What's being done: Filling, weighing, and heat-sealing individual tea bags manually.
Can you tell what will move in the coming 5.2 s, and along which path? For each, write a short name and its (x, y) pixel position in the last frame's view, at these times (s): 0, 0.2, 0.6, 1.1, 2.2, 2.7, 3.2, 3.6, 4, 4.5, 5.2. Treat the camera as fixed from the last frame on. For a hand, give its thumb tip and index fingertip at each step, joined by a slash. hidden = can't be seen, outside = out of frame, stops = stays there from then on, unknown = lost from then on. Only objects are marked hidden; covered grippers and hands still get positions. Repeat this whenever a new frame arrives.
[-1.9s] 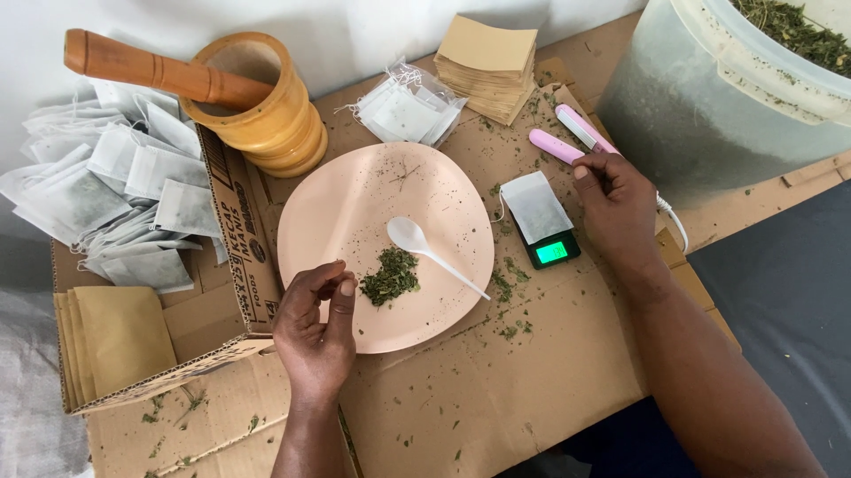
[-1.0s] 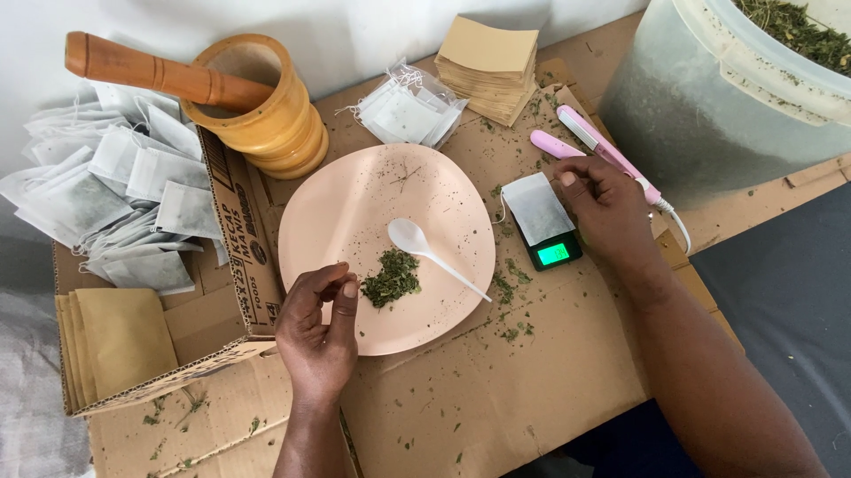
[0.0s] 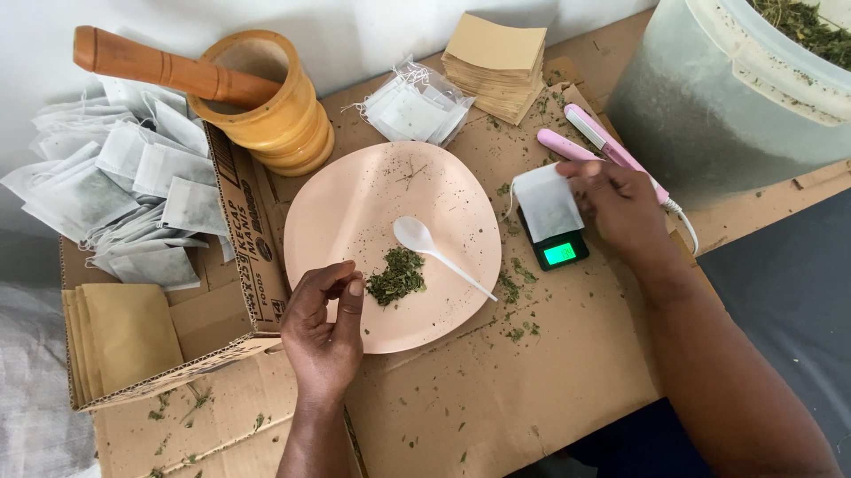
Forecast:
white drawstring tea bag: (548, 203) (558, 174) (405, 263) (354, 262) (372, 275) (376, 273) (385, 263) (387, 260) (387, 259) (385, 258) (377, 259)
white plastic spoon: (439, 255) (439, 255) (439, 255) (439, 255) (422, 239) (420, 248) (418, 252) (429, 250) stops
left hand: (354, 283)/(353, 267) (357, 285)/(355, 267) (382, 296)/(364, 251) (345, 276)/(346, 265) (346, 277)/(357, 282) (354, 288)/(353, 249) (368, 285)/(359, 253) (366, 287)/(356, 246) (365, 288)/(354, 248) (364, 286)/(354, 244) (356, 283)/(345, 245)
right hand: (587, 163)/(559, 170) (614, 165)/(581, 158) (433, 258)/(419, 234) (415, 257)/(402, 234) (463, 235)/(446, 227) (466, 230)/(429, 240) (461, 234)/(427, 240) (455, 250)/(430, 240) (453, 251)/(423, 245) (449, 251)/(423, 245) (453, 244)/(429, 235)

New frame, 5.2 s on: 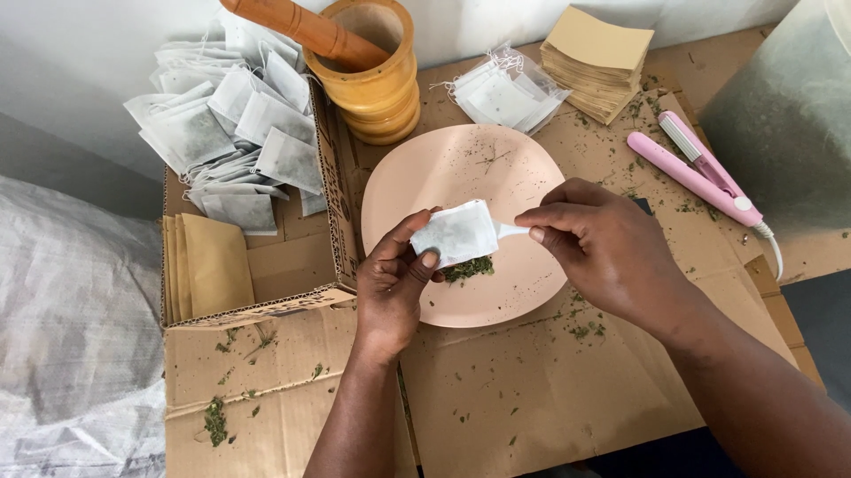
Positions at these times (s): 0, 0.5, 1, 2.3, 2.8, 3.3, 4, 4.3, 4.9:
white drawstring tea bag: (456, 234) (445, 229) (435, 224) (450, 230) (453, 237) (456, 250) (439, 243) stops
white plastic spoon: (512, 230) (522, 217) (531, 205) (519, 236) stops
left hand: (435, 253)/(427, 215) (425, 249)/(414, 214) (420, 250)/(400, 210) (421, 247)/(428, 217) (440, 248)/(451, 232) (443, 251)/(446, 239) (421, 244)/(427, 238) (420, 244)/(418, 232) (414, 242)/(414, 233)
right hand: (541, 229)/(517, 217) (554, 217)/(533, 205) (568, 206)/(549, 194) (476, 229)/(469, 223) (470, 235)/(462, 229) (475, 236)/(465, 228) (632, 203)/(620, 190) (686, 205)/(658, 201) (675, 202)/(640, 205)

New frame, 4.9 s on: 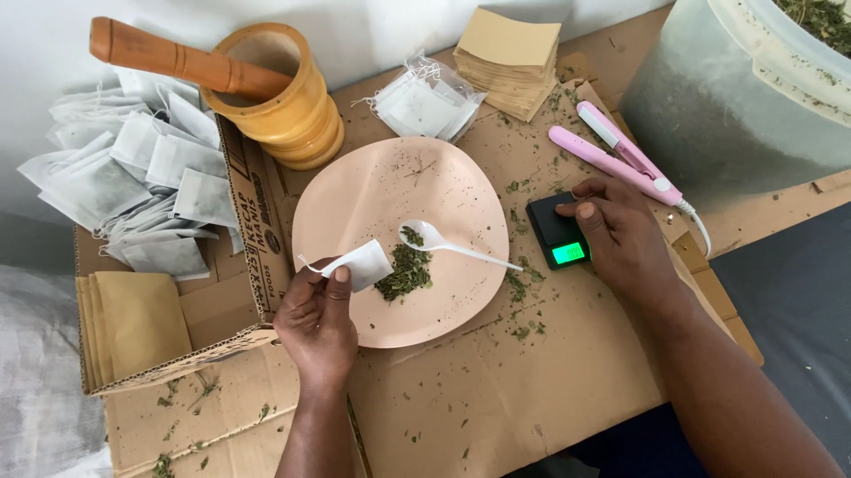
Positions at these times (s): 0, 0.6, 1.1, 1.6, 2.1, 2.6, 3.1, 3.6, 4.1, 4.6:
white drawstring tea bag: (360, 266) (361, 266) (361, 267) (364, 267) (363, 266) (368, 267) (418, 290) (506, 228) (564, 198) (559, 202)
left hand: (339, 270)/(338, 260) (339, 270)/(340, 261) (341, 270)/(342, 262) (344, 270)/(345, 262) (344, 271)/(346, 262) (348, 273)/(352, 263) (400, 292)/(402, 279) (381, 285)/(383, 272) (359, 274)/(360, 260) (361, 273)/(362, 261)
right hand: (588, 196)/(560, 201) (586, 196)/(560, 202) (589, 199)/(568, 207) (587, 236)/(572, 192) (591, 242)/(569, 196) (588, 208)/(587, 178) (468, 318)/(448, 296) (539, 245)/(533, 224) (584, 198)/(584, 185) (579, 201)/(575, 186)

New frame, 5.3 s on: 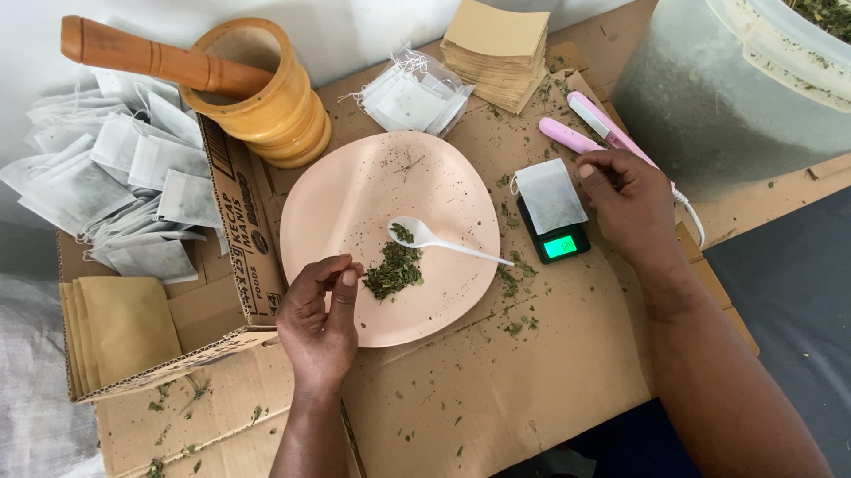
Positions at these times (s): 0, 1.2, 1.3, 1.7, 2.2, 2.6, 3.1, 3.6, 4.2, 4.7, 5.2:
white drawstring tea bag: (551, 197) (551, 197) (551, 197) (551, 197) (550, 197) (549, 197) (558, 176) (418, 287) (383, 278) (377, 276) (374, 276)
left hand: (349, 273)/(351, 261) (350, 273)/(351, 261) (350, 272)/(351, 260) (351, 273)/(353, 261) (352, 272)/(353, 260) (352, 273)/(353, 261) (355, 273)/(356, 261) (412, 309)/(392, 252) (389, 290)/(357, 254) (368, 276)/(349, 262) (358, 275)/(350, 259)
right hand: (589, 171)/(577, 162) (589, 172)/(577, 160) (588, 172)/(577, 163) (588, 172)/(577, 164) (577, 175)/(569, 165) (567, 181)/(566, 168) (574, 174)/(579, 147) (443, 287)/(436, 256) (407, 274)/(406, 243) (448, 253)/(440, 233) (462, 252)/(453, 234)

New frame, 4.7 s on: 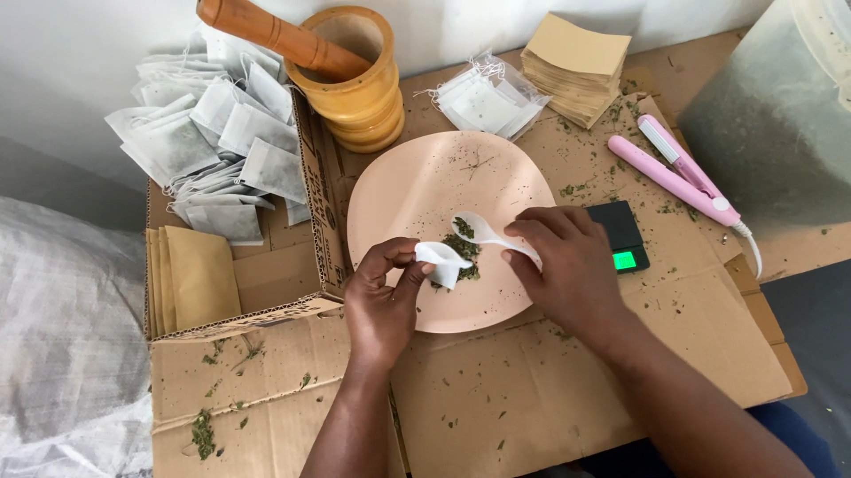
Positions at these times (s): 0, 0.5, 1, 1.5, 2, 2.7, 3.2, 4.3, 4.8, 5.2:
white drawstring tea bag: (441, 263) (438, 262) (437, 264) (442, 270) (444, 272) (445, 271) (444, 271) (424, 255) (443, 262) (438, 269)
white plastic spoon: (505, 242) (505, 242) (513, 229) (511, 232) (510, 234) (511, 232) (511, 235) (515, 228) (492, 230) (492, 230)
left hand: (436, 261)/(420, 245) (426, 259)/(423, 242) (415, 260)/(419, 242) (418, 268)/(433, 246) (424, 265)/(433, 244) (424, 266)/(432, 244) (423, 266)/(433, 244) (409, 250)/(404, 231) (435, 261)/(423, 239) (424, 265)/(431, 254)
right hand: (513, 250)/(509, 230) (522, 252)/(515, 234) (556, 227)/(527, 220) (558, 237)/(518, 225) (557, 236)/(518, 227) (558, 238)/(519, 224) (553, 239)/(519, 226) (536, 231)/(527, 223) (464, 259)/(452, 243) (462, 256)/(450, 249)

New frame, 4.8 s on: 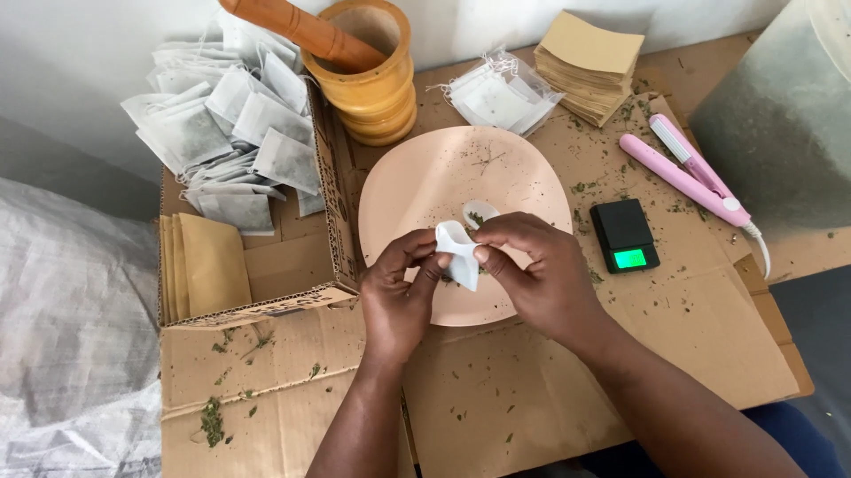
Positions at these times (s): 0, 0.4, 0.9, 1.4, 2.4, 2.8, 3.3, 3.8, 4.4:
white drawstring tea bag: (457, 254) (451, 261) (457, 261) (464, 270) (446, 253) stops
left hand: (449, 253)/(438, 231) (439, 256)/(445, 246) (454, 260)/(451, 252) (454, 265)/(448, 257) (434, 248)/(429, 240) stops
right hand: (479, 250)/(469, 235) (478, 248)/(466, 240) (473, 250)/(462, 238) (478, 256)/(470, 247) (670, 228)/(633, 220) (669, 223)/(635, 219) (668, 222)/(633, 220) (660, 237)/(663, 207) (658, 243)/(659, 203)

